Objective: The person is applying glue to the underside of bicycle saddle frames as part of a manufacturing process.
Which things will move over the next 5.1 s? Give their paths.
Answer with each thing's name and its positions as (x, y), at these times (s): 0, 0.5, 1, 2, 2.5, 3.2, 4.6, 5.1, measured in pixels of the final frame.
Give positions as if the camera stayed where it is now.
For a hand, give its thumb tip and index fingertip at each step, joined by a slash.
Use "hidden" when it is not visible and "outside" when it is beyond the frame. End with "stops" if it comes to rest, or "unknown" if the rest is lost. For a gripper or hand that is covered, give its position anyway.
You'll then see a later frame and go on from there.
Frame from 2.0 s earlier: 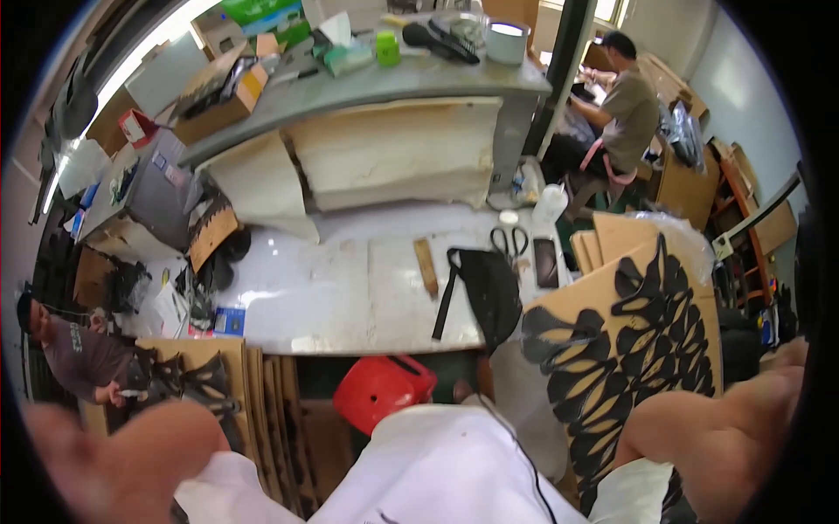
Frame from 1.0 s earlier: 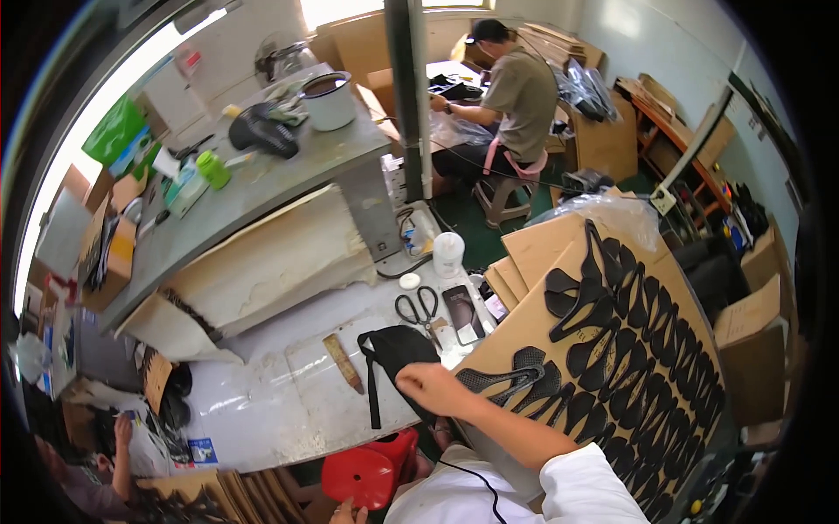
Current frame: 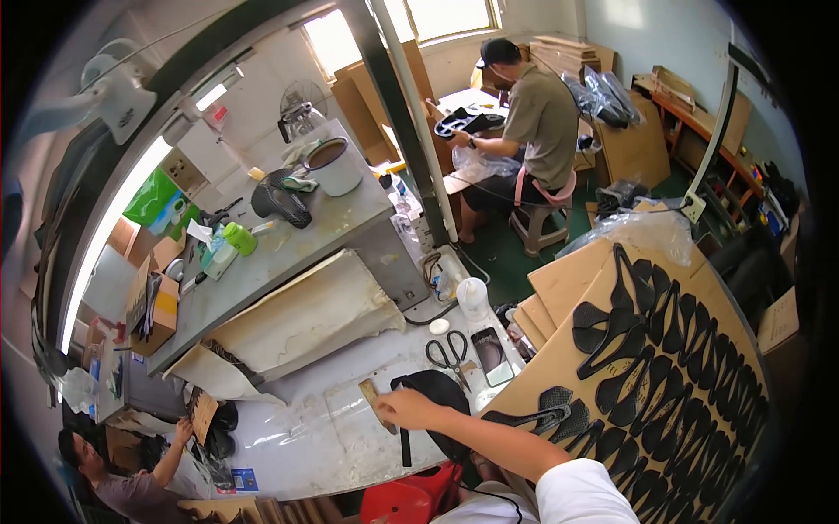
small glue bottle with blue label: hidden hidden hidden hidden hidden hidden (298, 447) (369, 443)
left hand: outside/(384, 522) (397, 518)/(387, 504) outside/(397, 517) outside outside/(317, 514) (205, 408)/(209, 408) (306, 450)/(290, 437) (240, 426)/(226, 422)
right hand: (374, 417)/(374, 413) (455, 448)/(455, 440) (540, 516)/(543, 514) (486, 489)/(492, 500) (452, 471)/(457, 483) (381, 473)/(386, 471) (324, 467)/(320, 454) (363, 453)/(365, 443)

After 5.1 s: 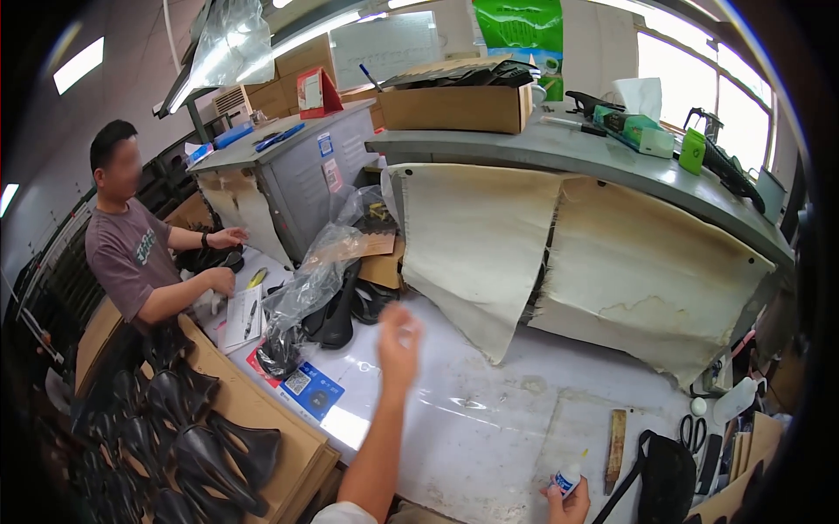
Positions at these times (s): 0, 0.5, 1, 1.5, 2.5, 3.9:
small glue bottle with blue label: (565, 483) (563, 488) (562, 502) (541, 509) (515, 504) (516, 505)
black bicycle saddle frame: (334, 314) (377, 327) (469, 418) (477, 439) hidden (474, 430)
left hand: (415, 332)/(397, 310) (391, 349)/(371, 349) (459, 433)/(458, 434) (463, 448)/(460, 417) unknown
right hand: (549, 491)/(555, 479) (548, 495)/(554, 485) (555, 507)/(559, 503) (543, 508)/(548, 500) (503, 504)/(524, 495) (503, 506)/(525, 495)

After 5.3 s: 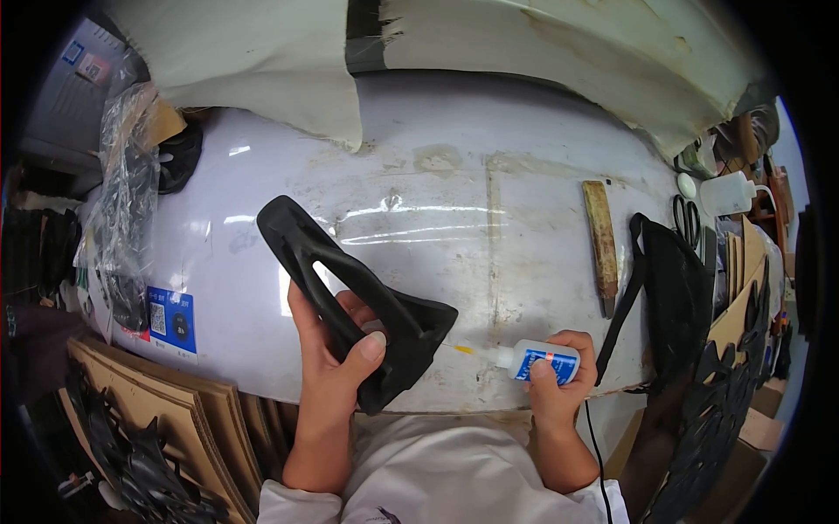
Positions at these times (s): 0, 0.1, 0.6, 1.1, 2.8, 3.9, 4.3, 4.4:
small glue bottle with blue label: (541, 362) (536, 361) (531, 360) (534, 365) (534, 369) (608, 365) (621, 373) (621, 372)
black bicycle saddle frame: (364, 308) (363, 307) (363, 310) (365, 311) (360, 314) (469, 318) (563, 175) (578, 161)
left hand: (379, 336)/(309, 261) (384, 334)/(308, 262) (388, 342)/(308, 267) (391, 345)/(308, 267) (375, 331)/(310, 260) (452, 363)/(450, 254) (556, 205)/(552, 115) (572, 185)/(566, 101)
right hand: (531, 362)/(551, 345) (525, 361)/(546, 345) (518, 360)/(542, 343) (518, 365)/(546, 348) (521, 370)/(550, 348) (639, 361)/(621, 348) (645, 372)/(633, 359) (644, 372)/(634, 359)

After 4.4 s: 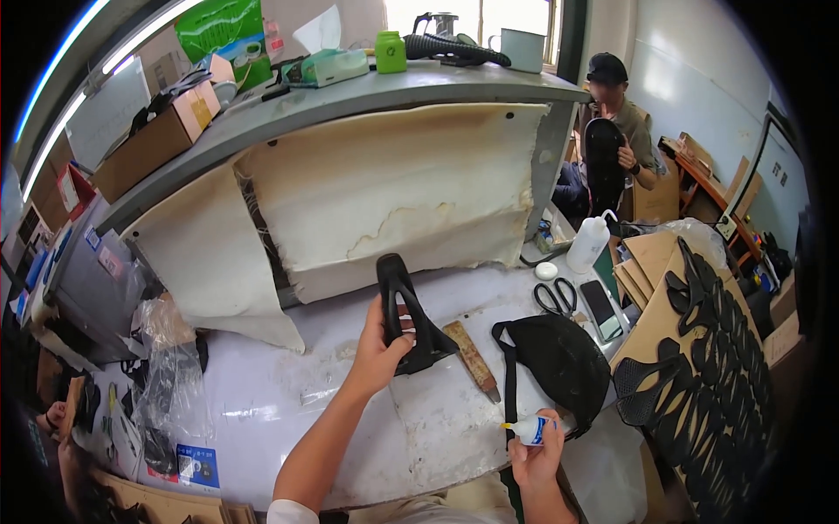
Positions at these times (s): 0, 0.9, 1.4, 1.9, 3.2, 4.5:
small glue bottle with blue label: (532, 430) (550, 429) (561, 429) (515, 410) (463, 436) (600, 479)
black bicycle saddle frame: (410, 322) (493, 264) (456, 277) (286, 429) (267, 472) (576, 388)
left hand: (410, 338)/(394, 291) (492, 263)/(486, 239) (453, 295)/(436, 256) (292, 440)/(265, 413) (265, 481)/(238, 457) (567, 377)/(587, 354)
right hand: (553, 420)/(541, 416) (563, 423)/(556, 416) (578, 424)/(562, 416) (529, 406)/(507, 405) (486, 420)/(469, 416) (618, 480)/(610, 469)

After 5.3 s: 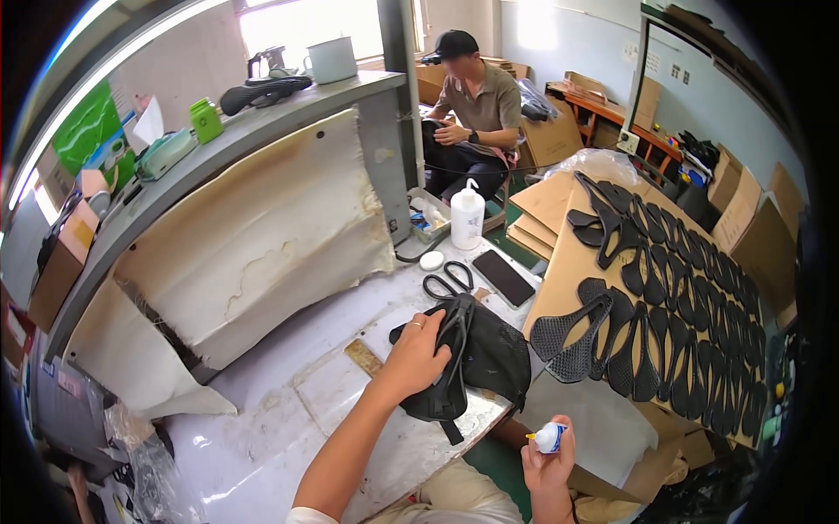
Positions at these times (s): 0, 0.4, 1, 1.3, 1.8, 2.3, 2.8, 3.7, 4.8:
small glue bottle with blue label: (549, 438) (519, 428) (402, 443) (397, 442) (405, 432) (405, 432) (411, 431) (414, 438) (369, 487)
black bicycle saddle frame: (443, 360) (433, 375) stops
black bicycle saddle frame: hidden hidden hidden (128, 476) (128, 476) (128, 476) (154, 455) (228, 471) (295, 475)
clear plastic bag: hidden hidden (148, 486) (168, 449) (177, 450) (60, 448) (101, 412) stops
left hand: (441, 348)/(435, 314) (359, 399)/(349, 370) (178, 513)/outside (210, 463)/(208, 455) (184, 447)/(153, 447) (93, 463)/(79, 467) (159, 459)/(143, 463) (222, 481)/(201, 483) (274, 484)/(257, 455)
right hand: (568, 428)/(555, 422) (541, 421)/(511, 416) (414, 430)/(393, 433) (407, 433)/(389, 436) (420, 422)/(400, 424) (418, 425)/(403, 422) (421, 426)/(408, 422) (417, 427)/(406, 425) (363, 492)/(369, 476)

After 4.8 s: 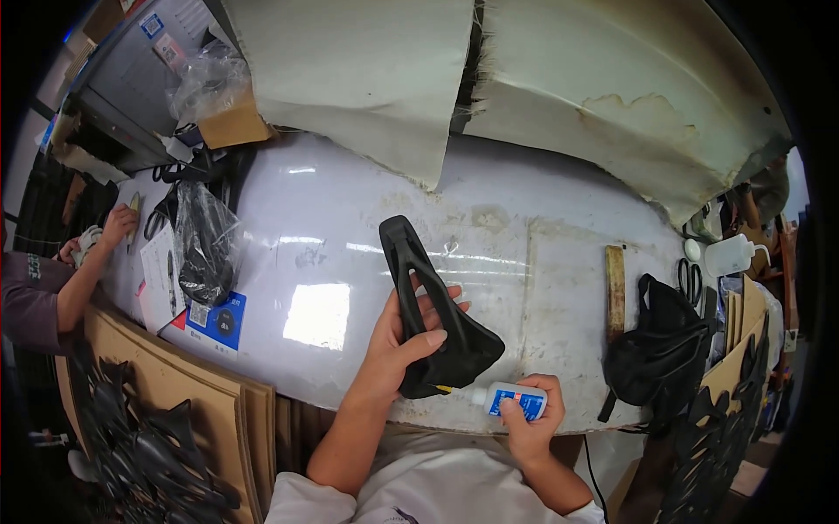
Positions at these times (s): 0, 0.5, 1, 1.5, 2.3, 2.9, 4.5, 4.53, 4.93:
small glue bottle with blue label: (513, 401) (511, 399) (510, 400) (505, 415) (504, 420) (507, 415) (552, 402) (552, 402) (546, 415)
black bicycle saddle frame: (435, 318) (435, 317) (433, 317) (428, 324) (425, 326) (427, 324) (423, 335) stops
left hand: (442, 335)/(428, 271) (440, 334)/(428, 272) (437, 334)/(425, 273) (423, 356)/(425, 284) (421, 359)/(422, 284) (425, 360)/(426, 284) (462, 358)/(390, 281) stops
right hand: (502, 402)/(520, 388) (499, 401)/(522, 385) (497, 402)/(520, 386) (487, 421)/(516, 401) (485, 426)/(515, 406) (488, 420)/(518, 400) (542, 401)/(561, 391) (541, 401)/(560, 391) (527, 414)/(562, 401)

